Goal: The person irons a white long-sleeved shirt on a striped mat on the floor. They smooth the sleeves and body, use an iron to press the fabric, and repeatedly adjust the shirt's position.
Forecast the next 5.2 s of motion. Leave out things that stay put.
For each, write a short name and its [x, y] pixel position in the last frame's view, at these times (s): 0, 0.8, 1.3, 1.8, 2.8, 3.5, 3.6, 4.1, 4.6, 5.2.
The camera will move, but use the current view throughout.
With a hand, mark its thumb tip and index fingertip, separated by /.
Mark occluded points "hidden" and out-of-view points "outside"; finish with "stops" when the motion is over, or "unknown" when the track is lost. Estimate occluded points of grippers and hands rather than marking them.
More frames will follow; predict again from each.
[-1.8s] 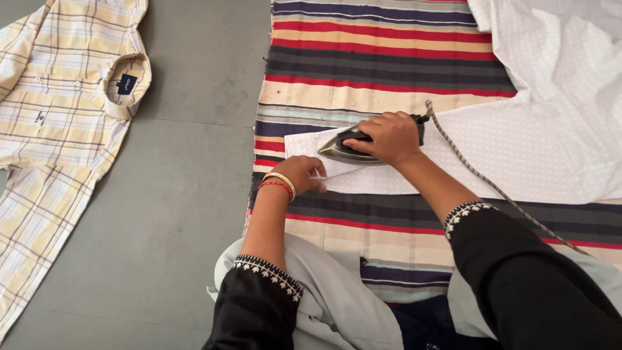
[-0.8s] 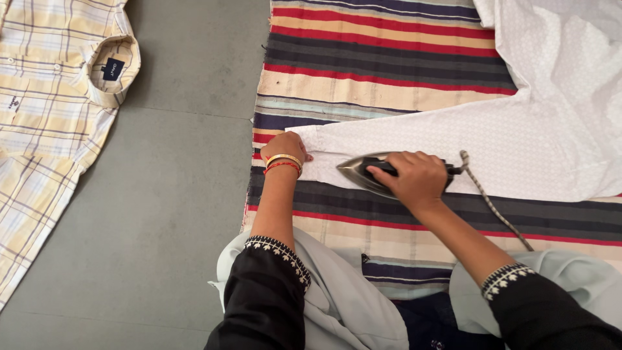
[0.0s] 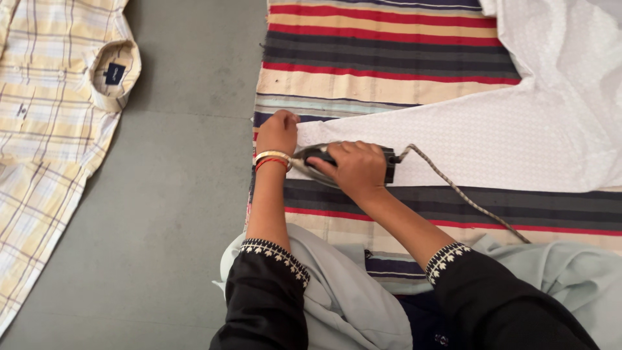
black and silver corded iron: [343, 164] [413, 179] [427, 134] [456, 180] [522, 121] [567, 180] [559, 168] [540, 108] [556, 143] [586, 206]
white long-sleeved shirt: [562, 102] [609, 95] stops
left hand: [292, 114]/[295, 116] [340, 153]/[339, 132] [341, 156]/[329, 128] [348, 164]/[339, 134] [432, 140]/[403, 118] [489, 158]/[473, 132] [492, 159]/[476, 129] [499, 163]/[469, 128] [503, 168]/[476, 131] [504, 175]/[479, 147]
right hand: [309, 161]/[334, 156] [384, 185]/[410, 176] [398, 124]/[425, 124] [428, 183]/[451, 173] [501, 100]/[527, 108] [542, 165]/[569, 168] [539, 150]/[565, 155] [518, 85]/[542, 93] [535, 124]/[558, 130] [582, 178]/[591, 193]

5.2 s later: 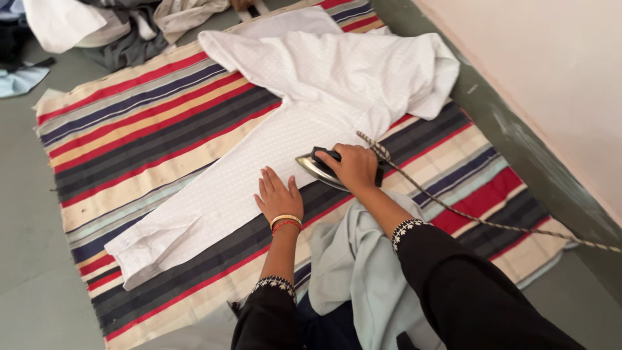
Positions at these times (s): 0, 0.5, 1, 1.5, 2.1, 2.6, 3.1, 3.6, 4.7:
black and silver corded iron: [337, 168] [399, 138] [460, 116] [489, 122] [489, 147] [487, 149] [493, 150] stops
left hand: [292, 177]/[266, 167] [324, 185]/[308, 176] [423, 169]/[389, 150] [441, 200]/[437, 193] [447, 176]/[442, 176] [443, 174]/[442, 168] [453, 183]/[447, 176] [478, 187]/[467, 168] [446, 183]/[452, 172]
right hand: [316, 154]/[336, 158] [445, 143]/[417, 147] [524, 135]/[483, 132] [540, 137]/[500, 138] [472, 153]/[471, 156] [463, 161]/[490, 159] [459, 180]/[484, 166] [482, 202]/[508, 180] [422, 179]/[434, 159]

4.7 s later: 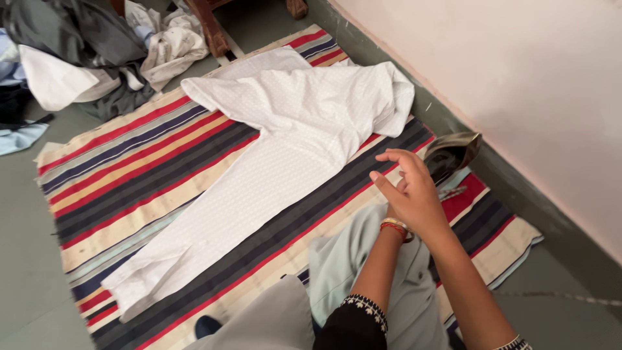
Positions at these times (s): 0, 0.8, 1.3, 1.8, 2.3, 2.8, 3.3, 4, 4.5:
white long-sleeved shirt: [301, 122] [301, 122] [301, 122] [301, 122] [292, 111] [287, 123] [246, 153] [228, 155] [238, 168]
left hand: [415, 184]/[420, 175] [311, 298]/[305, 288] [293, 286]/[286, 269] [311, 222]/[302, 198] [319, 173]/[320, 153] [230, 179]/[227, 167] [155, 226]/[129, 213] [262, 202]/[264, 189] [268, 218]/[270, 225]
right hand: [374, 175]/[382, 158] [410, 308]/[408, 292] [453, 321]/[453, 314] [387, 138]/[384, 139] [349, 137]/[353, 134] [276, 179]/[278, 158] [302, 198]/[299, 193] [321, 182]/[314, 170] [368, 131]/[370, 127]

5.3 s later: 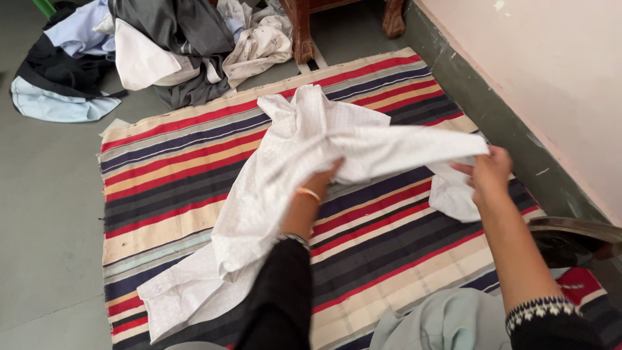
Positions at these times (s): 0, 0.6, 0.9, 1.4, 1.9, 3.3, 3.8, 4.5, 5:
white long-sleeved shirt: [292, 170] [206, 161] [242, 196] [233, 180] [269, 201] [247, 202] [249, 206] [250, 208] [252, 192]
left hand: [338, 197]/[341, 175] [205, 188]/[197, 174] [263, 232]/[264, 229] [248, 187]/[249, 172] [301, 268]/[300, 259] [211, 267]/[168, 248] [194, 255]/[167, 248] [259, 231]/[251, 198] [329, 197]/[323, 180]
right hand: [475, 142]/[479, 145] [402, 134]/[410, 141] [398, 184]/[404, 170] [461, 111]/[459, 100] [445, 218]/[447, 208] [296, 212]/[294, 201] [298, 219]/[296, 209] [302, 252]/[301, 239] [421, 177]/[440, 177]

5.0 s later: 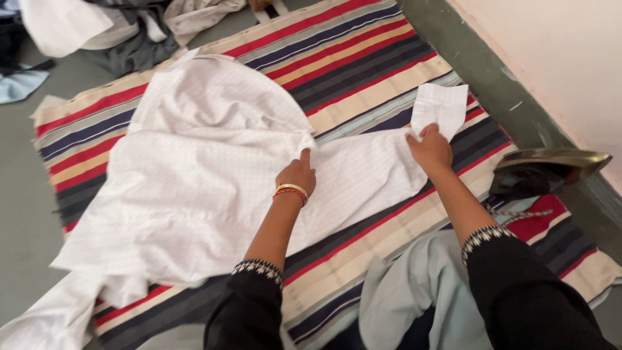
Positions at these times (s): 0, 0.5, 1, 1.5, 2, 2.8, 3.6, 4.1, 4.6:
white long-sleeved shirt: [228, 175] [218, 172] [224, 176] [235, 170] [231, 172] [244, 176] [213, 180] [223, 177] [220, 177]
left hand: [313, 170]/[304, 153] [321, 143]/[304, 136] [355, 203]/[338, 179] [331, 227]/[333, 219] [316, 132]/[300, 125] [214, 93]/[178, 92] [311, 175]/[311, 171] [282, 245]/[282, 244] [386, 159]/[388, 149]
right hand: [406, 138]/[424, 135] [453, 100]/[453, 100] [475, 111]/[456, 118] [485, 97]/[518, 86] [435, 128]/[459, 125] [453, 132]/[451, 134] [437, 143]/[465, 114] [435, 140]/[441, 140] [432, 134]/[457, 138]

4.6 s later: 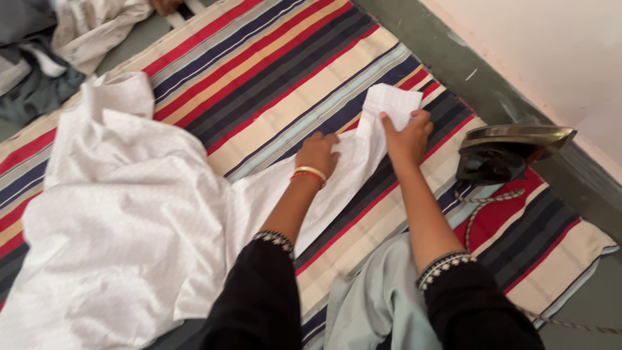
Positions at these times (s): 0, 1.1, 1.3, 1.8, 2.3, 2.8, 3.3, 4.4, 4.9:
left hand: [336, 154]/[336, 142] [390, 120]/[396, 117] [401, 114]/[405, 122] [410, 109]/[413, 103] [388, 99]/[404, 88] [391, 105]/[396, 96] [398, 102]/[397, 101] [374, 181]/[363, 147] [325, 232]/[335, 205]
right hand: [383, 117]/[412, 116] [405, 114]/[432, 100] [409, 117]/[425, 103] [409, 111]/[414, 110] [427, 125]/[438, 119] [420, 137]/[428, 124] [417, 144]/[427, 120] [393, 122]/[413, 104] [392, 117]/[408, 99]

